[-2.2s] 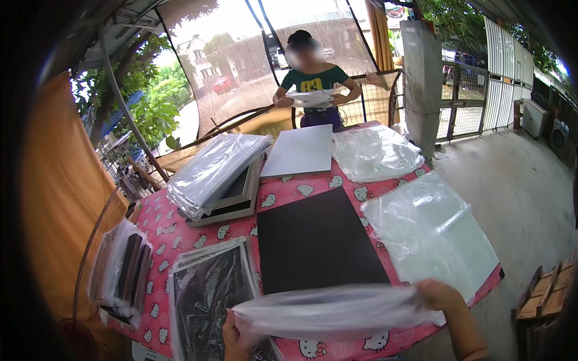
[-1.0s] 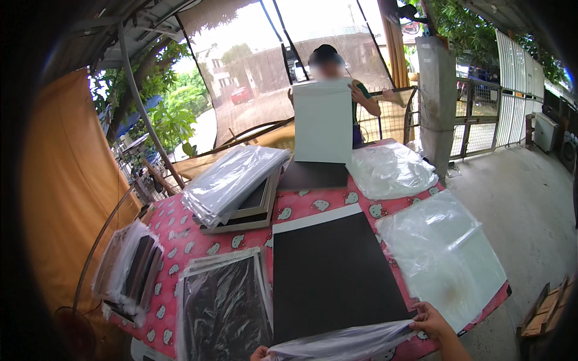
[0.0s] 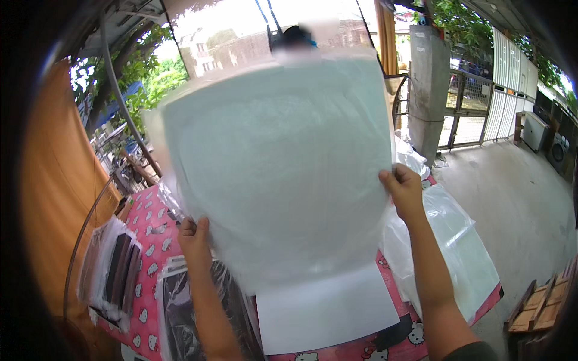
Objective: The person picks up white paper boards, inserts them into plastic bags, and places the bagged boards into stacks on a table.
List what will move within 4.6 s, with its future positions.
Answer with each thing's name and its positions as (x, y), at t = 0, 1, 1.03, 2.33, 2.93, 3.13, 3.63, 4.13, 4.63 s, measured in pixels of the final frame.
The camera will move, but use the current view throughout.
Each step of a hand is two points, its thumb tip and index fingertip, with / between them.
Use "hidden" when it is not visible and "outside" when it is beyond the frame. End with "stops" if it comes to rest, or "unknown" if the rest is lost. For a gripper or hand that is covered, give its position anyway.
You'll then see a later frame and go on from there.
clear plastic bag: (280, 162) (310, 323) (310, 325) (209, 329) (210, 327) (200, 332) stops
black and white paper board: (287, 180) (308, 331) (308, 333) (211, 335) (214, 331) (201, 337) stops
clear plastic bag: hidden hidden hidden hidden (438, 262) (427, 283) (324, 289) (311, 309) (342, 335)
left hand: (207, 221)/(205, 216) outside outside outside outside (313, 358)/(277, 331) (266, 235)/(269, 237) (220, 265)/(224, 264) (278, 313)/(290, 315)
right hand: (379, 172)/(379, 174) (399, 356)/(398, 345) (398, 358)/(397, 346) outside (460, 306)/(464, 303) (364, 337)/(365, 328) (368, 241)/(373, 239) (383, 275)/(379, 272) (395, 327)/(383, 323)

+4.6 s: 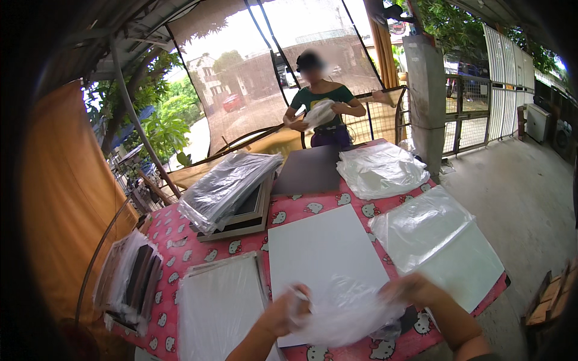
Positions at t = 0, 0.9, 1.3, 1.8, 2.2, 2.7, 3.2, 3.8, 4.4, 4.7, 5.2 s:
clear plastic bag: (345, 311) (316, 309) (298, 345) (322, 342) (335, 348) (342, 331) (340, 355) (298, 173) (317, 253) (334, 291) (335, 305)
black and white paper board: (325, 257) (325, 257) (325, 257) (325, 257) (325, 257) (325, 257) (328, 304) (298, 187) (324, 283) (332, 299) (334, 315)
left hand: (290, 292)/(300, 296) (199, 269)/(225, 258) (213, 303)/(205, 302) (229, 323)/(242, 322) (264, 346)/(268, 346) (284, 336)/(281, 336) outside/(261, 350) (237, 236)/(240, 235) (264, 286)/(255, 275) outside/(277, 359) outside
right hand: (391, 303)/(381, 301) (390, 324)/(380, 322) (389, 333)/(379, 332) (406, 320)/(397, 323) (413, 324)/(411, 320) (396, 308)/(404, 300) (413, 327)/(410, 317) (374, 202)/(377, 206) (379, 249)/(379, 250) (411, 331)/(413, 320) (424, 341)/(422, 332)

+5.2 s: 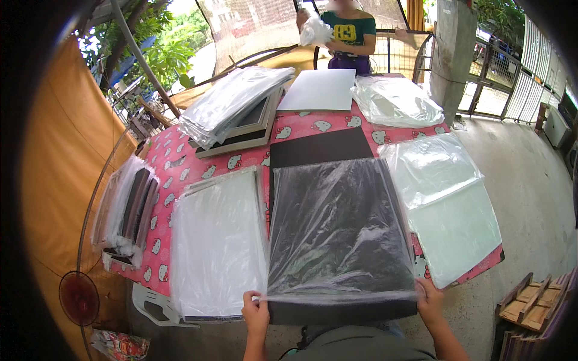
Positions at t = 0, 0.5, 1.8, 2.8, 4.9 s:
clear plastic bag: (336, 230) (302, 233) (217, 236) stops
black and white paper board: (336, 241) (301, 238) (218, 238) stops
clear plastic bag: hidden hidden (449, 203) (360, 192) (367, 246)
left hand: (265, 299)/(258, 296) (234, 304)/(236, 301) (403, 237)/(404, 202) (287, 147)/(286, 142) (268, 268)/(276, 252)
right hand: (419, 291)/(419, 280) (375, 318)/(368, 301) (402, 226)/(410, 212) (415, 174)/(417, 170) (411, 223)/(399, 230)

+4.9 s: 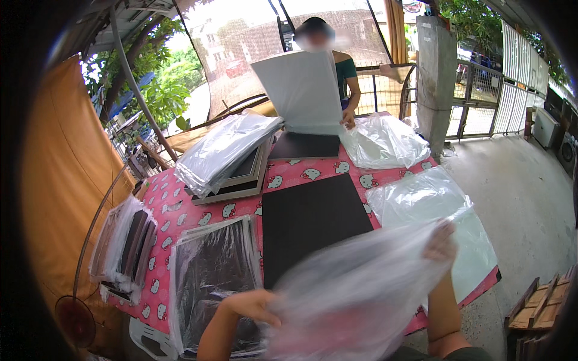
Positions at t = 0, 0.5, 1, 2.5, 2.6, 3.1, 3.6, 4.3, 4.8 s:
clear plastic bag: (357, 289) (354, 293) (370, 297) (331, 306) (326, 263) (261, 117) (264, 96) (272, 112) (284, 139)
black and white paper board: (314, 221) (314, 221) (314, 221) (326, 267) (321, 257) (274, 166) (282, 158) (287, 151) (293, 150)
left hand: (265, 310)/(273, 296) (267, 303)/(273, 298) (281, 312)/(284, 309) (223, 303)/(229, 289) (195, 280)/(202, 260) (156, 183)/(163, 175) (155, 140)/(159, 131) (189, 145)/(186, 136) (215, 178)/(216, 177)
right hand: (397, 265)/(388, 272) (408, 270)/(396, 266) (434, 263)/(426, 264) (432, 271)/(423, 267) (438, 228)/(427, 224) (382, 107)/(380, 114) (368, 88)/(366, 96) (370, 95)/(368, 96) (372, 120)/(369, 118)

